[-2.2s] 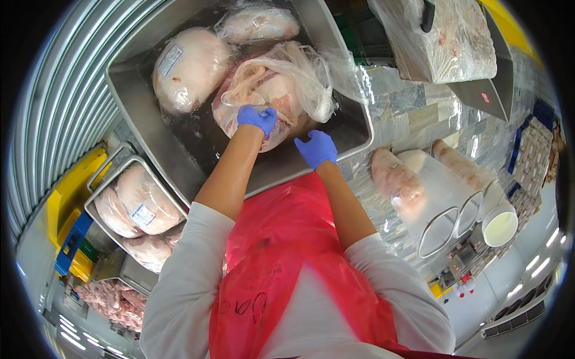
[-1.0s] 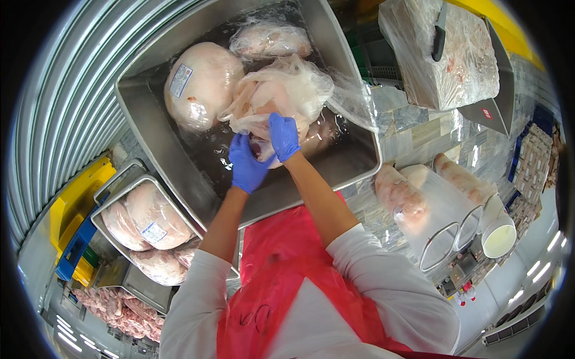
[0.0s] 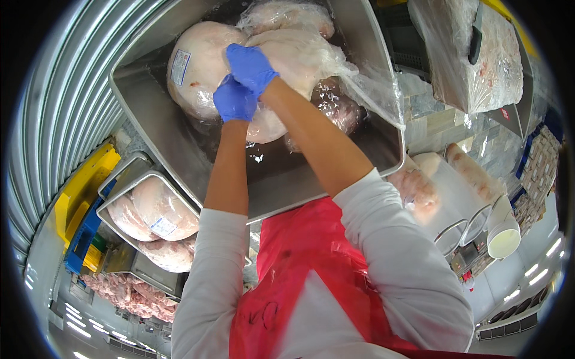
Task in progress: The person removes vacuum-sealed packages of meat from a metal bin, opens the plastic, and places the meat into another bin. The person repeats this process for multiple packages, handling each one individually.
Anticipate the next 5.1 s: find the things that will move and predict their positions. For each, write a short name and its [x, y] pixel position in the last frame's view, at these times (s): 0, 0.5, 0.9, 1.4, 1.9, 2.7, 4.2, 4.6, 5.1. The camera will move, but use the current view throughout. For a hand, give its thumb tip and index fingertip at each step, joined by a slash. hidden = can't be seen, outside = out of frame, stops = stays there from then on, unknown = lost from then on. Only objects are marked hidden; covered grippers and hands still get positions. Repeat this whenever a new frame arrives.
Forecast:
large raw pork leg: [274, 85] [296, 82] [305, 74] [330, 101] [431, 214] hidden [516, 80] [508, 74] [511, 77]
clear outer plastic bag: [323, 67] [351, 73] [432, 82] stops
black-handled knife: [476, 32] [476, 32] [476, 32] [476, 32] [476, 32] hidden [469, 20] [514, 51] hidden
left hand: [251, 80]/[239, 77] [295, 88]/[283, 75] [304, 64]/[305, 75] [266, 75]/[275, 84] [422, 112]/[404, 93] unknown
right hand: [230, 61]/[231, 58] [354, 91]/[355, 101] [336, 78]/[347, 75] [356, 84]/[350, 101] [538, 179]/[521, 195] unknown

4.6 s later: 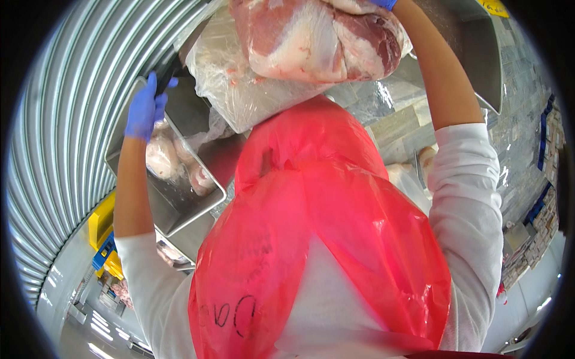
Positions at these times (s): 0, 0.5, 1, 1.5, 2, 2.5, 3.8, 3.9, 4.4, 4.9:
large raw pork leg: [316, 34] [317, 35] [316, 31] [314, 35] [324, 37] [331, 37] [334, 31] [332, 26] [326, 22] [321, 13]
black-handled knife: [171, 67] [135, 104] [241, 36] [225, 50] outside outside [239, 18] [233, 5] outside outside
left hand: [155, 75]/[173, 81] [133, 136]/[124, 102] [207, 98]/[226, 53] [216, 108]/[226, 69] [234, 16]/outside [253, 51]/[278, 12] [229, 63]/[236, 29] [211, 47]/[228, 10] outside outside

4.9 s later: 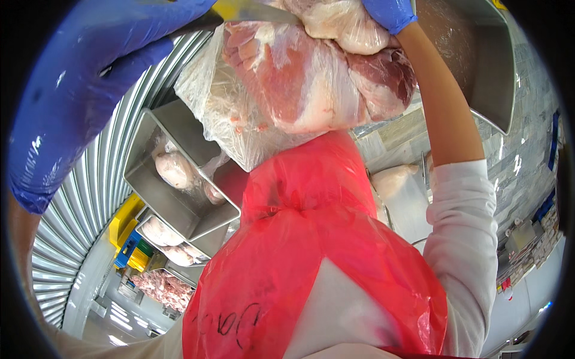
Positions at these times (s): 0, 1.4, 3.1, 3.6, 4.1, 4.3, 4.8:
large raw pork leg: [319, 65] [328, 63] [338, 57] [331, 65] [341, 70] [341, 64] [338, 55]
black-handled knife: [229, 11] hidden hidden [226, 47] [250, 67] [244, 74] [146, 92]
left hand: [142, 53]/[193, 10] [182, 85]/[212, 41] [170, 60]/[179, 29] [196, 77]/[211, 46] [236, 99]/[232, 76] [229, 104]/[227, 81] [169, 88]/[177, 45]

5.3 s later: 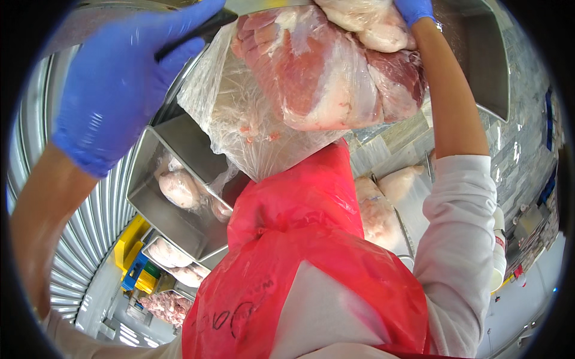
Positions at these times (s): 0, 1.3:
large raw pork leg: [328, 65] [349, 57]
black-handled knife: [229, 13] [253, 25]
left hand: [209, 28]/outside [223, 61]/[229, 30]

